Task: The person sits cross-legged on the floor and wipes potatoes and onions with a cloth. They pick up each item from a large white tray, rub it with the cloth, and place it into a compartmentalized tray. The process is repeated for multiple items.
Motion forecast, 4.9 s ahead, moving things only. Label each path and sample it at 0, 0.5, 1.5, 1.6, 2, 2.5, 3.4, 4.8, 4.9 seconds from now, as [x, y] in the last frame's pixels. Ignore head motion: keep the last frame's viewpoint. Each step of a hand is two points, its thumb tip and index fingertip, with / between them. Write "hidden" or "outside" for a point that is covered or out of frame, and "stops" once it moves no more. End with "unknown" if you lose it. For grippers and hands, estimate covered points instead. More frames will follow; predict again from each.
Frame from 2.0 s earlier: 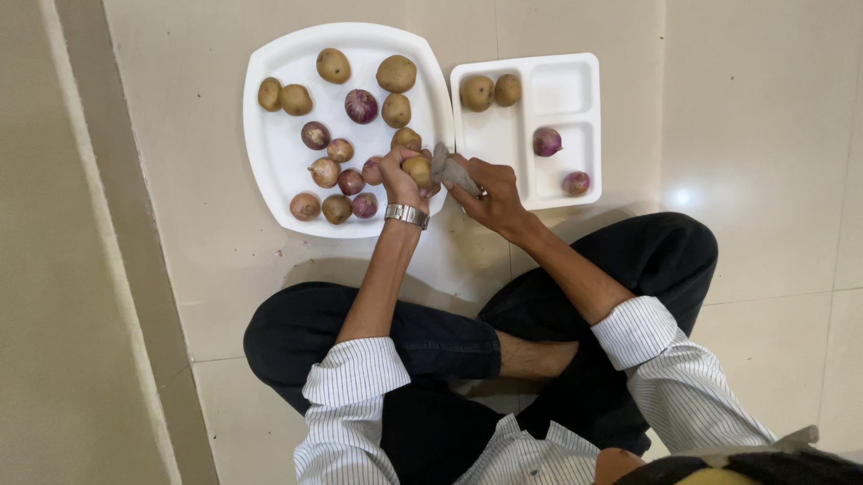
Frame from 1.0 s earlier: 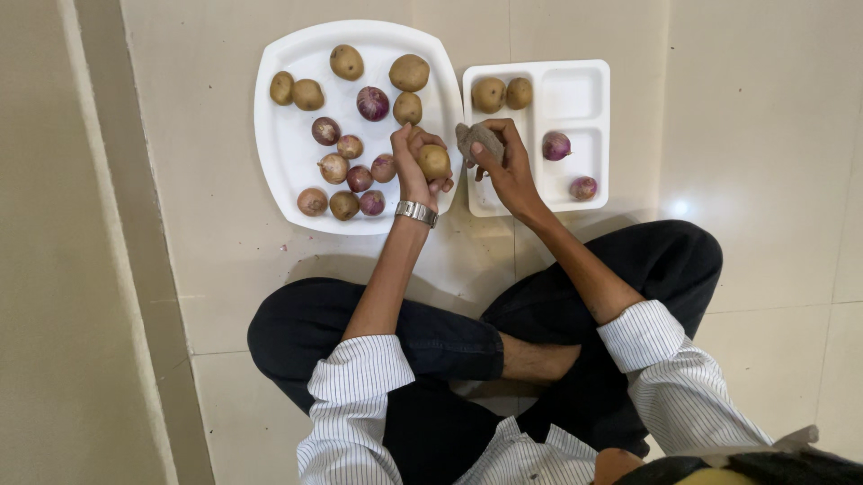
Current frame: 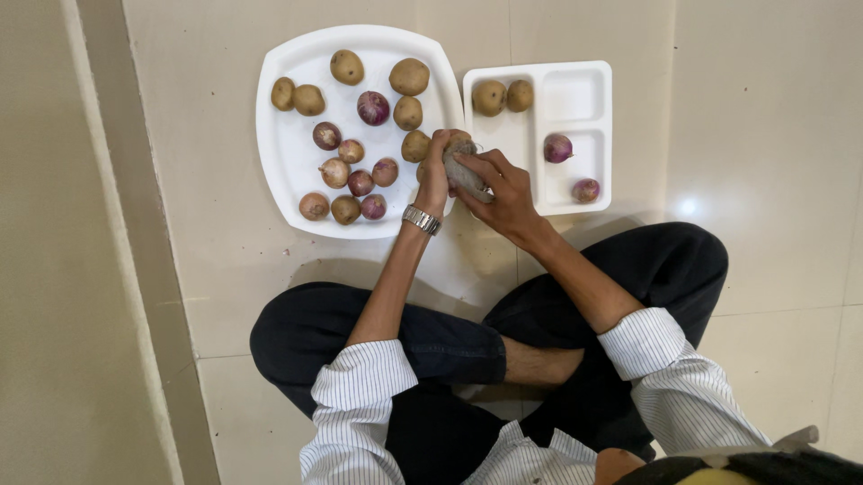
small yellow-brown potato: [458, 143] [464, 161] [454, 155] [451, 156] [446, 153] [453, 155] [450, 144] stops
gray cloth: [465, 170] [492, 146] [486, 145] [480, 149] [468, 153] [482, 162] [466, 164] [468, 160] [463, 167]
left hand: [441, 131]/[464, 137] [453, 139]/[473, 136] [446, 134]/[456, 139] [446, 134]/[454, 137] [446, 130]/[449, 133] [448, 129]/[459, 146] [439, 126]/[439, 141] stops
right hand: [463, 177]/[466, 146] [477, 162]/[487, 136] [478, 147]/[487, 134] [472, 152]/[480, 135] [461, 167]/[462, 134] [482, 171]/[479, 144] [463, 182]/[462, 145] [461, 176]/[468, 136] [458, 181]/[466, 138]

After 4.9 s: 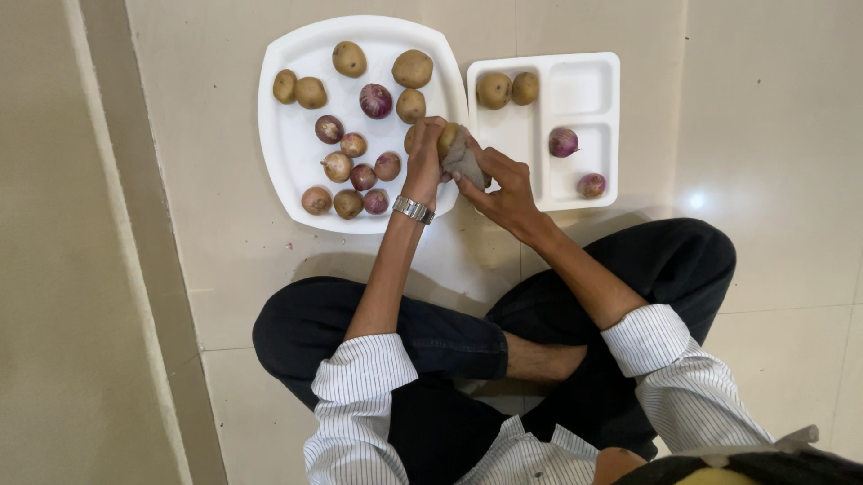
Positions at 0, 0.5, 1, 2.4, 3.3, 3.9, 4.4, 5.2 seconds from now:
small yellow-brown potato: [449, 139] [445, 154] hidden [436, 165] [440, 176] [452, 182] stops
gray cloth: [464, 159] [467, 151] [449, 165] [463, 157] [460, 174] [470, 168] [454, 179] [487, 137]
left hand: [435, 126]/[445, 128] [438, 130]/[452, 134] [439, 130]/[449, 141] [430, 143]/[437, 144] [421, 120]/[445, 153] [427, 116]/[441, 168] [404, 123]/[438, 153] [439, 116]/[459, 136]
right hand: [459, 174]/[467, 130] [463, 160]/[469, 136] [453, 193]/[449, 152] [456, 181]/[457, 141] [459, 190]/[457, 150] [464, 178]/[463, 160] [455, 195]/[453, 162] [484, 143]/[485, 134]

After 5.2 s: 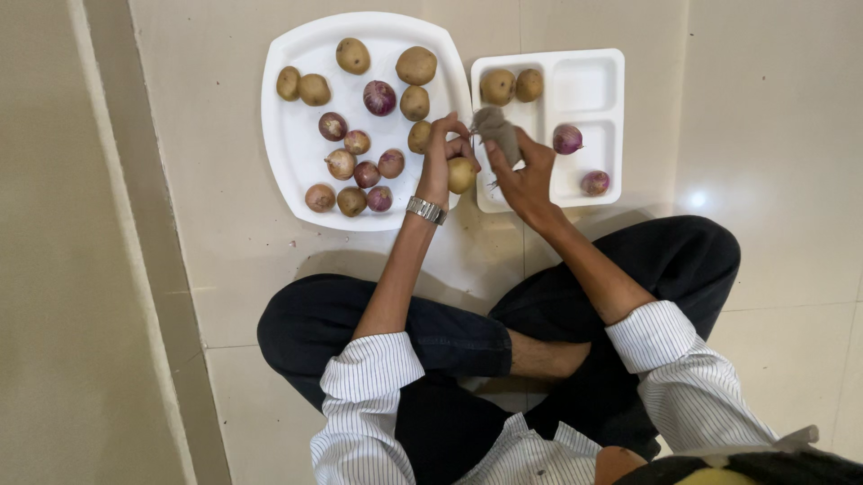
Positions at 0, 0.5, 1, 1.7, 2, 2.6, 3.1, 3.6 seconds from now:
small yellow-brown potato: [460, 174] [482, 123] [499, 154] [499, 117] [501, 116] [499, 119] [499, 122] [503, 125]
gray cloth: [496, 135] [587, 88] [522, 128] [517, 132] [523, 130] [523, 127] [531, 123] [504, 148]
left hand: [448, 113]/[467, 134] [495, 154]/[484, 111] [475, 143]/[461, 113] [470, 133]/[456, 112] [479, 134]/[464, 119] [523, 244]/[517, 231] [532, 288]/[527, 266] [522, 240]/[503, 239]
right hand: [493, 141]/[494, 132] [589, 83]/[576, 99] [511, 142]/[528, 126] [501, 141]/[524, 125] [499, 135]/[524, 127] [498, 138]/[519, 121] [504, 125]/[528, 125] [488, 162]/[512, 141]

